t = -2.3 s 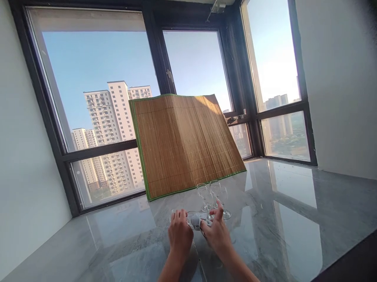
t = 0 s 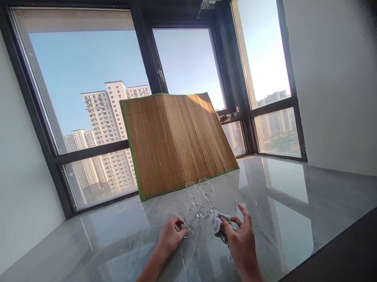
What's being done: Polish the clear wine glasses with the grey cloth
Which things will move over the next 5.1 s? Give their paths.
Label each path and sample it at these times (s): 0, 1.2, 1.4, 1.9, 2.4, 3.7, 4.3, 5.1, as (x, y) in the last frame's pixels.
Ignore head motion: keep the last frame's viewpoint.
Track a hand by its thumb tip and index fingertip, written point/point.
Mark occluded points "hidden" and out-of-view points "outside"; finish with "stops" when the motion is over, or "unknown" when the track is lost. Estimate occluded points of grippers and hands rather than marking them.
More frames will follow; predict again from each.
grey cloth: (221, 225) (211, 225) (212, 224) (231, 223) (229, 219) (232, 219) (232, 218) (229, 220)
clear wine glass: (183, 222) (155, 210) stops
clear wine glass: (196, 204) (196, 204) (196, 204) (196, 204) (191, 207) (151, 219) stops
clear wine glass: (191, 194) (191, 194) (191, 194) (191, 194) (191, 194) (193, 195) (178, 201) (172, 202)
left hand: (185, 230)/(184, 225) (159, 218)/(158, 222) (157, 218)/(156, 219) (190, 227)/(191, 224) (201, 231)/(202, 219) (205, 218)/(201, 206) (192, 216)/(186, 210) (184, 214)/(180, 215)
right hand: (222, 212)/(238, 204) (213, 212)/(222, 208) (214, 211)/(223, 208) (233, 209)/(241, 208) (231, 207)/(239, 206) (234, 206)/(242, 206) (235, 206)/(241, 207) (230, 208)/(235, 208)

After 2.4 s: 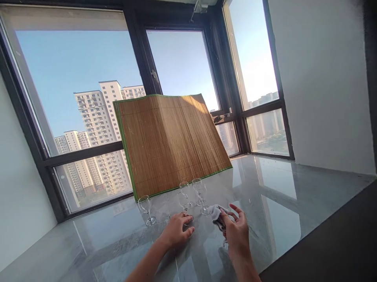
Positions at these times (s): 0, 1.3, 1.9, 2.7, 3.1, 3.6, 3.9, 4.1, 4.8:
grey cloth: (219, 217) (223, 216) (222, 215) (219, 218) (216, 219) (217, 218) (220, 216) (225, 214) (228, 216)
clear wine glass: (184, 207) (144, 220) stops
clear wine glass: (186, 193) (186, 194) (172, 202) (166, 203) (158, 205) stops
clear wine glass: (201, 199) (201, 199) (201, 199) (201, 199) (201, 199) (201, 199) (201, 199) (201, 199) (185, 206)
left hand: (193, 229)/(195, 218) (198, 217)/(195, 206) (185, 216)/(180, 210) (178, 213)/(174, 215) (173, 215)/(167, 217) (173, 215)/(167, 218) (172, 219)/(166, 215) (186, 221)/(185, 218) (196, 230)/(193, 217)
right hand: (221, 205)/(229, 204) (224, 204)/(232, 204) (225, 204)/(231, 204) (220, 206)/(226, 206) (216, 207)/(223, 206) (218, 206)/(224, 206) (222, 206)/(228, 205) (227, 204)/(232, 204) (230, 205)/(236, 204)

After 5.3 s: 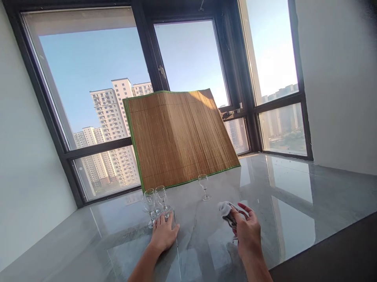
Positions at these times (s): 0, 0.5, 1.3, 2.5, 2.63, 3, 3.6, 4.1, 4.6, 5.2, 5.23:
grey cloth: (228, 213) (229, 212) (218, 215) (199, 219) (192, 224) (186, 217) (197, 227) (198, 226) (193, 219) (185, 231) (184, 232)
clear wine glass: (204, 187) (204, 188) (169, 219) (181, 212) (183, 212) (181, 216) (187, 226) (187, 227) (183, 221) (165, 207) (165, 207)
left hand: (176, 225)/(171, 214) (212, 205)/(208, 192) (169, 251)/(177, 233) (181, 217)/(183, 215) (178, 219)/(182, 217) (177, 220)/(183, 220) (177, 224)/(186, 217) (179, 224)/(186, 221) (183, 234)/(186, 233) (174, 211)/(178, 211) (174, 211)/(178, 212)
right hand: (231, 203)/(237, 203) (233, 203)/(238, 203) (220, 205)/(226, 206) (196, 214)/(203, 204) (191, 222)/(194, 208) (188, 216)/(189, 202) (193, 221)/(196, 204) (198, 221)/(205, 204) (189, 215)/(195, 200) (187, 228)/(190, 208) (186, 229)/(189, 210)

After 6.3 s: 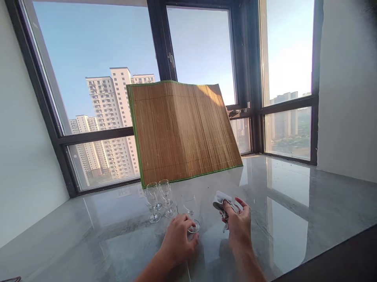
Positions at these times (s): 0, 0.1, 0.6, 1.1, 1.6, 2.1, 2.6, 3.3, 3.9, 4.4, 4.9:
grey cloth: (224, 206) (226, 206) (230, 204) (235, 204) (226, 205) (217, 208) (200, 209) (210, 223) (211, 213) (208, 224) (203, 236)
clear wine glass: (152, 206) (152, 206) (152, 206) (152, 206) (152, 205) (183, 214) (192, 226) (195, 223) hidden hidden (208, 194)
clear wine glass: (191, 213) (192, 211) (201, 195) (201, 188) stops
left hand: (196, 234)/(196, 231) (199, 239)/(202, 231) (210, 221)/(210, 211) (172, 210)/(171, 203) (157, 204)/(152, 202) (183, 221)/(186, 213) (182, 230)/(191, 220) (195, 230)/(197, 227) unknown
right hand: (224, 198)/(235, 197) (226, 198)/(236, 198) (232, 197)/(241, 198) (236, 197)/(244, 198) (227, 197)/(236, 198) (217, 199)/(223, 196) (203, 209)/(199, 201) (207, 214)/(207, 202) (213, 206)/(224, 180) unknown

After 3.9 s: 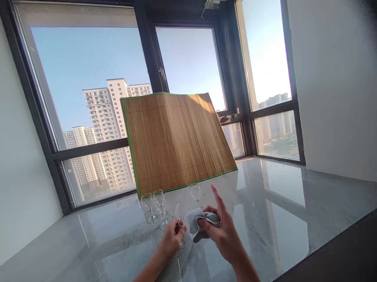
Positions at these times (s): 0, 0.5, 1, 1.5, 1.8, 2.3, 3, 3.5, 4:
grey cloth: (200, 223) (196, 234) (191, 248) (185, 263) (181, 258) (188, 242) (193, 219) (185, 228) (193, 222)
clear wine glass: (162, 213) (162, 213) (162, 213) (162, 213) (162, 213) (163, 215) (176, 225) (178, 227) (174, 218)

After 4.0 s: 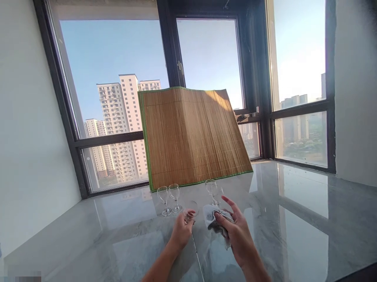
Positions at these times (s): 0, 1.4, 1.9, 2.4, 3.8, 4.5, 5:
grey cloth: (217, 219) (189, 255) (201, 246) (207, 240) (213, 226) (210, 224) (224, 219)
clear wine glass: (175, 197) (175, 197) (175, 197) (176, 200) (193, 212) (201, 222) (197, 216)
clear wine glass: (191, 213) (198, 198) stops
left hand: (195, 217)/(196, 213) (198, 227)/(201, 219) (173, 205)/(176, 204) (179, 206)/(174, 199) (192, 215)/(196, 209) (192, 220)/(200, 210) (202, 223)/(204, 215)
right hand: (216, 209)/(222, 197) (196, 260)/(199, 221) unknown

